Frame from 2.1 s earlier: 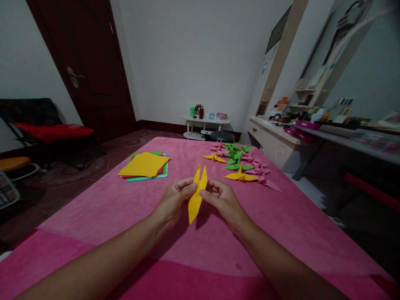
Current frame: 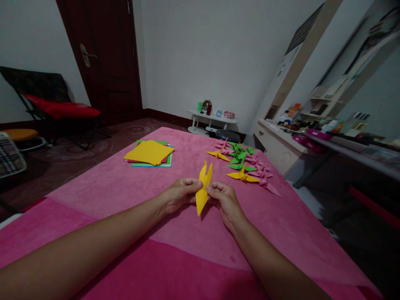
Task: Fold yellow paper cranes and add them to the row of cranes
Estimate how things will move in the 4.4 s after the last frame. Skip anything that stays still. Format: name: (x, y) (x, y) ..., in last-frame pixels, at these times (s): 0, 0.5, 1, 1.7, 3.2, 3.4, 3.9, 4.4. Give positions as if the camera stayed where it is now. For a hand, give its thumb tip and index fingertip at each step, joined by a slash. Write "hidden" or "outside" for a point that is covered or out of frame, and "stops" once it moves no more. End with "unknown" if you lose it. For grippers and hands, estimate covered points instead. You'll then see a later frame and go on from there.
partly folded yellow paper crane: (203, 190) (203, 191) (204, 194) (204, 186) (205, 196) (209, 196) (207, 190) (204, 188)
left hand: (203, 184)/(206, 187) (205, 187)/(202, 189) (208, 190)/(204, 192) (202, 185)/(205, 182) (207, 187)/(205, 190) (210, 192)/(210, 188) (208, 190)/(206, 191) (205, 186)/(205, 187)
right hand: (207, 187)/(207, 191) (206, 185)/(207, 191) (207, 187)/(210, 193) (208, 187)/(205, 180) (210, 184)/(211, 191) (212, 184)/(211, 189) (213, 183)/(211, 188) (206, 189)/(207, 194)

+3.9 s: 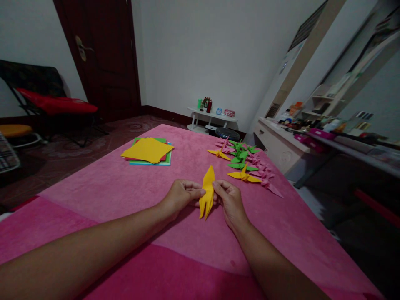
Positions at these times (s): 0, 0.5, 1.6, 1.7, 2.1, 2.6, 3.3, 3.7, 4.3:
partly folded yellow paper crane: (208, 192) (204, 189) (205, 190) (207, 191) (209, 183) (202, 177) (201, 196) stops
left hand: (209, 191)/(206, 192) (205, 187)/(205, 188) (206, 189)/(203, 192) (207, 191)/(204, 190) (204, 186)/(201, 177) (198, 175)/(199, 178) (202, 186)/(203, 193) (203, 185)/(205, 194) (204, 187)/(205, 197)
right hand: (214, 184)/(212, 188) (207, 190)/(207, 195) (208, 189)/(210, 196) (210, 188)/(210, 192) (213, 186)/(211, 182) (208, 195)/(206, 185) (208, 187)/(207, 194) stops

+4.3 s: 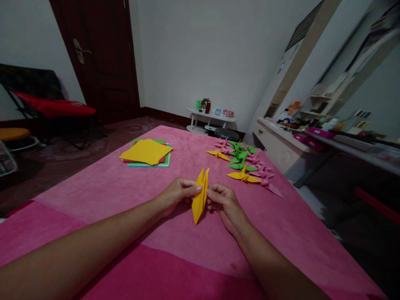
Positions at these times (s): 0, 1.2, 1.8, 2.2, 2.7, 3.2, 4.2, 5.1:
partly folded yellow paper crane: (201, 196) (202, 198) (202, 200) (202, 201) (199, 198) (199, 200) (202, 202) (203, 204)
left hand: (202, 188)/(204, 198) (205, 191)/(207, 198) (207, 196)/(208, 200) (208, 194)/(206, 198) (205, 186)/(206, 191) (207, 189)/(208, 194) (209, 194)/(210, 201) (210, 199)/(206, 205)

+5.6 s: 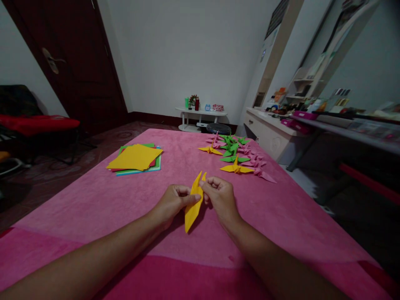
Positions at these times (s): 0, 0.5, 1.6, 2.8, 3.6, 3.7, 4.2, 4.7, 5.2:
partly folded yellow paper crane: (195, 202) (196, 204) (189, 188) (186, 188) (188, 190) (189, 190) (191, 191) (191, 193) (191, 194)
left hand: (202, 197)/(201, 202) (204, 200)/(201, 205) (191, 183)/(193, 186) (190, 184)/(191, 184) (194, 191)/(193, 188) (194, 191)/(193, 187) (191, 183)/(193, 190) (192, 183)/(192, 194) (193, 185)/(196, 196)
right hand: (201, 181)/(205, 189) (207, 182)/(208, 194) (196, 187)/(195, 191) (195, 190)/(194, 196) (197, 192)/(196, 198) (197, 193)/(196, 199) (197, 193)/(199, 199) (194, 190)/(196, 195) (200, 185)/(199, 196)

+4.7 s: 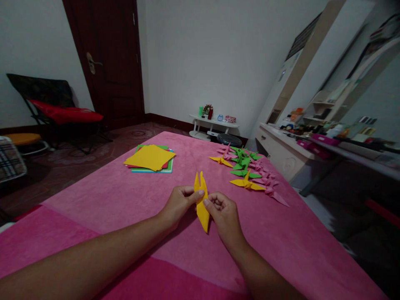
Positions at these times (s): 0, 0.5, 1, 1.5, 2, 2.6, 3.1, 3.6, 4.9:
left hand: (205, 193)/(203, 203) (207, 195)/(208, 206) (209, 197)/(210, 205) (208, 199)/(210, 204) (207, 198)/(211, 207) (207, 198)/(209, 208) (209, 201)/(210, 202) (204, 195)/(204, 199) (202, 189)/(208, 192)
right hand: (205, 200)/(206, 204) (212, 196)/(210, 206) (212, 197)/(210, 205) (212, 197)/(209, 204) (212, 199)/(209, 205) (210, 201)/(209, 205) (210, 198)/(208, 203) (205, 201)/(204, 205) (203, 204)/(202, 208)

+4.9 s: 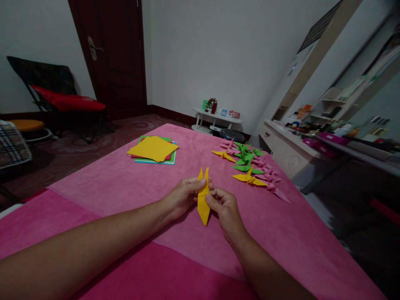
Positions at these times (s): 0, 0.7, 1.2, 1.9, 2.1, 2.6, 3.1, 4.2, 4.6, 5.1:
partly folded yellow paper crane: (204, 196) (199, 200) (216, 185) (212, 191) (216, 181) (213, 170) (211, 181) stops
left hand: (206, 181)/(211, 184) (203, 170)/(197, 184) (213, 184)/(212, 192) (210, 192)/(208, 196) (210, 175)/(209, 176) (219, 168)/(213, 175) (217, 182)/(214, 185) (213, 184)/(212, 186) stops
right hand: (206, 195)/(205, 200) (203, 198)/(203, 205) (220, 185)/(217, 189) (215, 188)/(215, 188) (221, 184)/(222, 187) (224, 184)/(217, 183) (218, 187)/(215, 190) (215, 190)/(213, 190) stops

